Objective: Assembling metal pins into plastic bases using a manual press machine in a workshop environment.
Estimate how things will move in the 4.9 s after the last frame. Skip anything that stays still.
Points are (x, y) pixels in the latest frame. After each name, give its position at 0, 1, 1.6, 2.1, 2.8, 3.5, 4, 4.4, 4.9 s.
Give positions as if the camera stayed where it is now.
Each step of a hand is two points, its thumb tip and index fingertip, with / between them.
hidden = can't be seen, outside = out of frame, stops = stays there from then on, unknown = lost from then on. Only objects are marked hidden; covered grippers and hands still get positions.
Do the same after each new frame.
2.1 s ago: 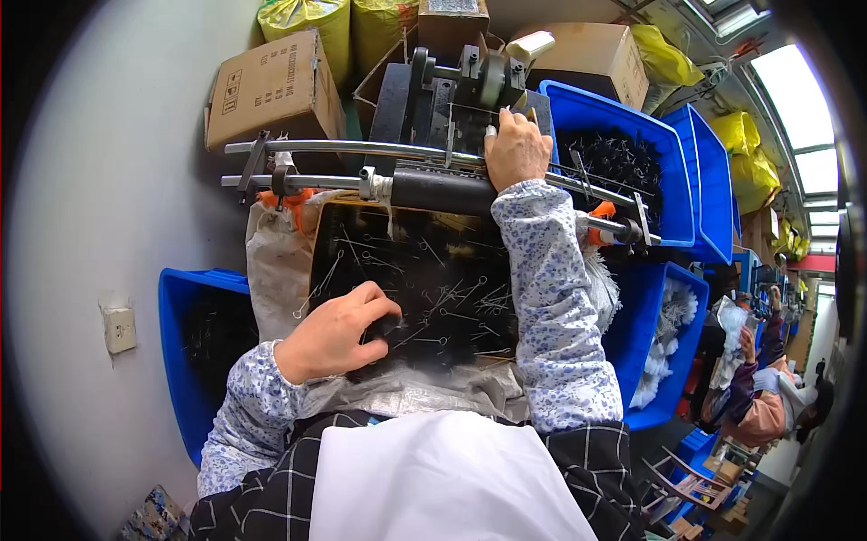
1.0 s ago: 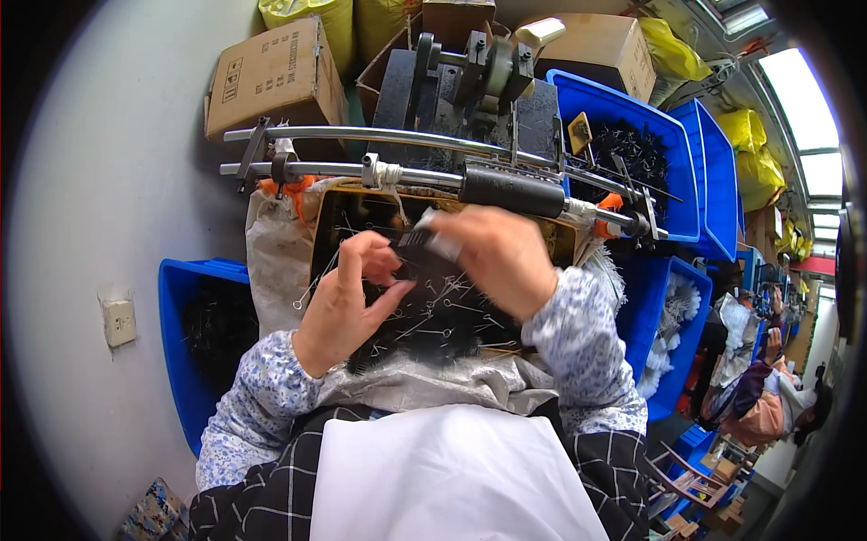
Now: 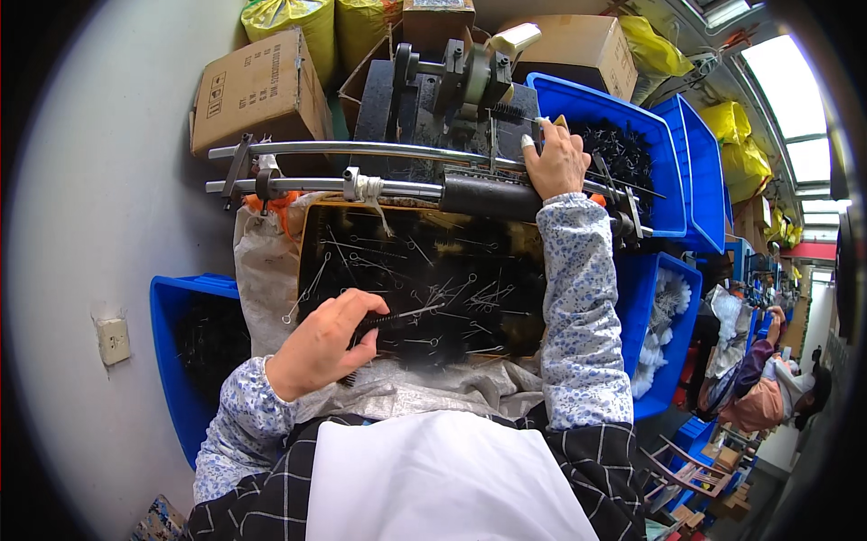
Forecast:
sliding carriage with black cylindrical sleeve: (493, 197) (493, 198) (493, 198) (492, 198) (433, 190) (498, 197) (498, 197) (492, 198) (476, 196)
black bristle brush with wire loop: (396, 318) (391, 280) (504, 134) (501, 113) (468, 109) hidden hidden hidden hidden
black bristle brush with wire loop: hidden hidden hidden hidden (386, 280) (406, 259) (520, 122) (507, 113) (504, 115)
left hand: (370, 340)/(382, 311) (385, 301)/(377, 274) (406, 319)/(403, 282) (402, 329)/(412, 312) (374, 297)/(371, 277) (380, 274)/(378, 258) (405, 305)/(412, 288) (398, 316)/(412, 290) (372, 280)/(374, 261)
right hand: (528, 142)/(544, 122) (560, 126)/(554, 121) (515, 158)/(507, 142) (511, 121)/(506, 110) (480, 127)/(494, 113) (611, 123)/(614, 111) (534, 135)/(532, 122) (515, 124)/(513, 111) (514, 136)/(527, 119)

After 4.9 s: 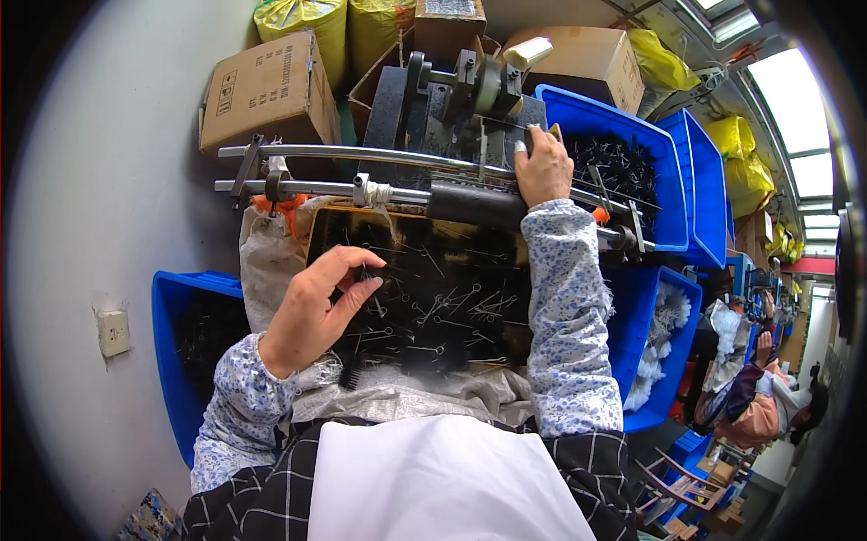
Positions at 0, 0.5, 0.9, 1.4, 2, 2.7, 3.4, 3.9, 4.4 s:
sliding carriage with black cylindrical sleeve: (480, 206) (484, 207) (493, 208) (493, 208) (494, 206) (438, 199) (499, 207) stops
black bristle brush with wire loop: (373, 276) (373, 270) (395, 264) (505, 147) (503, 118) (471, 116) hidden hidden hidden
black bristle brush with wire loop: hidden hidden hidden hidden hidden hidden (379, 264) (522, 131) (506, 123)
left hand: (376, 286)/(378, 267) (356, 274)/(349, 255) (367, 267)/(358, 253) (369, 306)/(378, 277) (353, 324)/(368, 307) (352, 314)/(367, 306) (367, 268)/(380, 245) (399, 289)/(409, 263) (398, 287)/(410, 264)
right hand: (519, 146)/(532, 129) (521, 146)/(535, 130) (586, 140)/(582, 131) (524, 160)/(515, 145) (518, 129)/(511, 115) (485, 138)/(499, 121) (629, 138)/(632, 127) (535, 143)/(533, 132) (520, 134)/(514, 123)

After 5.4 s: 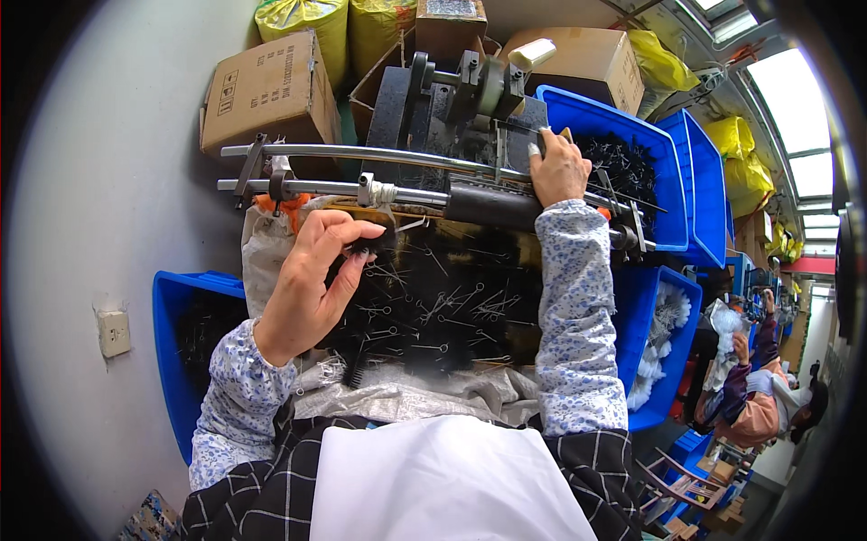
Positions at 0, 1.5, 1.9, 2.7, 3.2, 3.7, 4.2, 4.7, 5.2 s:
sliding carriage with black cylindrical sleeve: (497, 207) (501, 208) (498, 209) (504, 208) (501, 207) (501, 207) (504, 208) (467, 203) (502, 207)
black bristle brush with wire loop: (383, 237) (517, 127) (524, 128) (526, 129) hidden hidden hidden hidden hidden
black bristle brush with wire loop: hidden (368, 241) (360, 244) (355, 227) (438, 225) (526, 132) (517, 125) (498, 121) (524, 129)
black bristle brush with wire loop: hidden hidden hidden hidden hidden hidden (313, 355) (316, 359) (278, 321)
left hand: (356, 251)/(371, 233) (354, 268)/(352, 235) (348, 280)/(350, 259) (331, 226)/(333, 204) (402, 250)/(394, 235) (301, 353)/(296, 327) (310, 367)/(309, 333) (307, 377)/(308, 355) (256, 340)/(261, 314)
right hand: (532, 149)/(545, 131) (528, 136)/(526, 124) (538, 150)/(555, 130) (541, 146)/(547, 135) (533, 171)/(543, 147) (541, 145)/(539, 138) (527, 132)/(525, 123) (512, 141)/(524, 127) (537, 149)/(547, 134)

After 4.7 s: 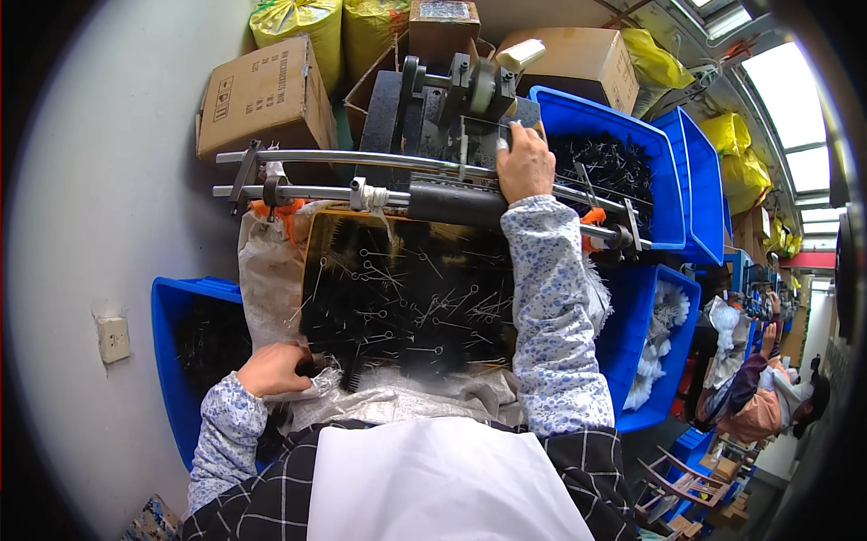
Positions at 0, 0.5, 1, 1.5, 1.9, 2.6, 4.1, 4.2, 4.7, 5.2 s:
sliding carriage with black cylindrical sleeve: (459, 206) (494, 209) (496, 211) (496, 211) (496, 211) (447, 204) (494, 210) (494, 210) (493, 210) (443, 206)
black bristle brush with wire loop: (488, 123) (515, 130) hidden hidden hidden hidden hidden hidden hidden hidden
black bristle brush with wire loop: (313, 364) (272, 327) (420, 258) (522, 136) (512, 130) (480, 123) hidden hidden hidden hidden
black bristle brush with wire loop: hidden hidden hidden hidden hidden (346, 286) (509, 126) (505, 125) (515, 128) (471, 123)
black bristle brush with wire loop: hidden hidden hidden hidden hidden hidden (348, 297) (348, 296) (335, 274) (343, 265)
left hand: (304, 382)/(305, 361) (252, 346)/(256, 320) (387, 275)/(393, 246) (342, 331)/(361, 304) (341, 330)/(354, 305) (344, 298)/(347, 278) (333, 343)/(346, 305) (332, 340)/(345, 304) (325, 302)/(313, 272) (317, 283)/(325, 255)
right hand: (502, 143)/(513, 128) (527, 149)/(538, 135) (581, 147)/(591, 125) (537, 142)/(534, 133) (526, 140)/(525, 129) (492, 141)/(503, 128) (523, 141)/(516, 128) (518, 138)/(511, 126) (528, 151)/(542, 132) (486, 143)/(501, 127)

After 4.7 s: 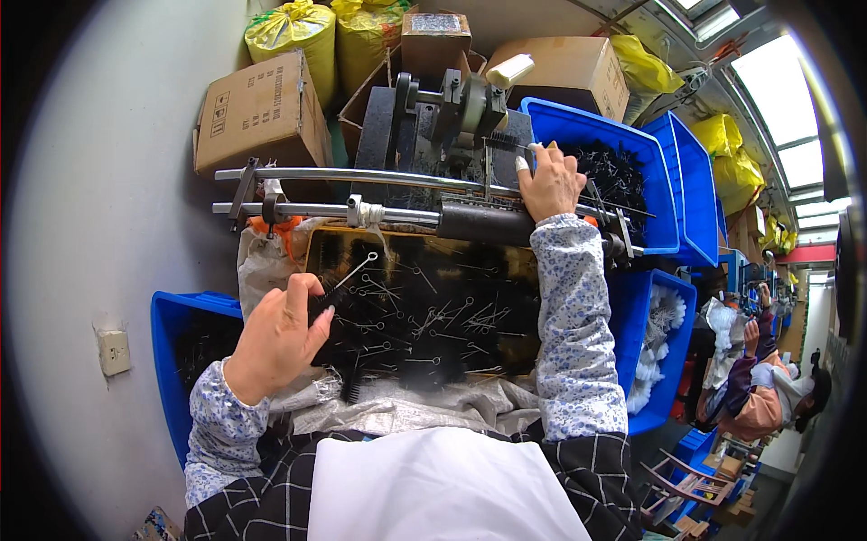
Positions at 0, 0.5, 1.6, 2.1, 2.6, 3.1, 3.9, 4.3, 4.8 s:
sliding carriage with black cylindrical sleeve: (489, 223) (440, 220) (490, 224) (490, 224) (485, 227) (433, 219) (489, 223) stops
black bristle brush with wire loop: (509, 142) (466, 138) hidden hidden hidden hidden hidden hidden hidden
black bristle brush with wire loop: (336, 288) (344, 280) (379, 270) (508, 139) (504, 142) (463, 134) hidden hidden hidden
black bristle brush with wire loop: hidden hidden hidden hidden (341, 288) (334, 276) (401, 281) (510, 151) (503, 145)
left hand: (326, 316)/(315, 286) (320, 297)/(326, 271) (363, 286)/(357, 274) (334, 325)/(342, 295) (334, 315)/(338, 293) (337, 283)/(335, 268) (388, 291)/(380, 268) (364, 365)/(380, 334) (350, 334)/(361, 319)
right hand: (523, 165)/(536, 145) (481, 158)/(496, 141) (412, 280)/(396, 256) (518, 155)/(518, 146) (516, 158)/(525, 137) (476, 150)/(489, 139) (579, 158)/(579, 140) (524, 164)/(520, 150) (514, 153)/(511, 143)

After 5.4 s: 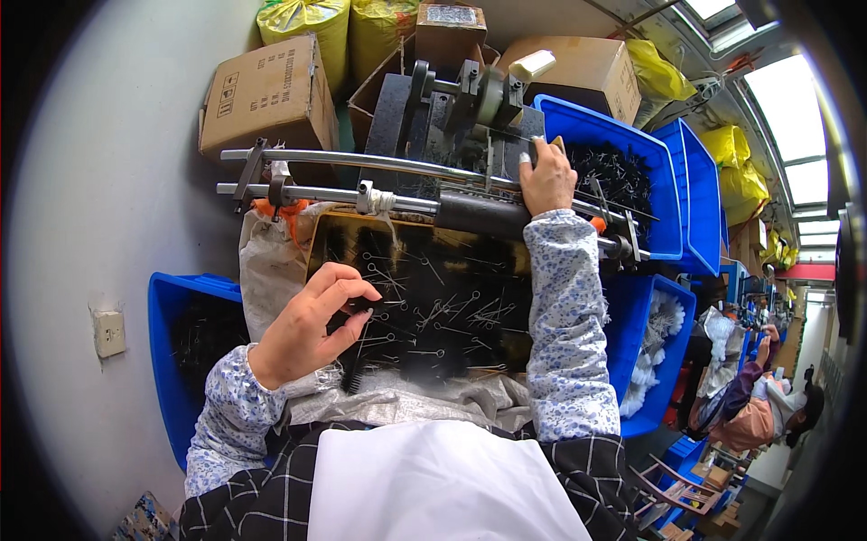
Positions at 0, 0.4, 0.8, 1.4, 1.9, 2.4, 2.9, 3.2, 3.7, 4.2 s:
sliding carriage with black cylindrical sleeve: (486, 216) (466, 214) (499, 218) (499, 218) (499, 218) (491, 218) (482, 216) (492, 218) stops
black bristle brush with wire loop: (512, 137) (494, 134) hidden hidden hidden hidden hidden hidden hidden hidden
black bristle brush with wire loop: (368, 304) (371, 285) (397, 271) (515, 161) (515, 137) (517, 137) (513, 136) hidden hidden hidden
black bristle brush with wire loop: hidden hidden hidden hidden hidden (336, 305) (351, 292) (381, 273) (397, 263) (510, 138)
left hand: (362, 319)/(373, 298) (361, 306)/(365, 294) (376, 287)/(374, 271) (368, 358)/(355, 325) (354, 369)/(348, 343) (337, 307)/(331, 291) (322, 300)/(321, 279) (360, 291)/(357, 270) (378, 288)/(359, 249) (332, 359)/(340, 332)
right hand: (523, 158)/(537, 141) (508, 154)/(521, 138) (577, 149)/(573, 143) (530, 177)/(522, 160) (525, 146)/(522, 136) (528, 159)/(542, 143) (522, 157)/(535, 140) (560, 144)/(556, 138) (429, 264)/(424, 236) (520, 145)/(518, 135)

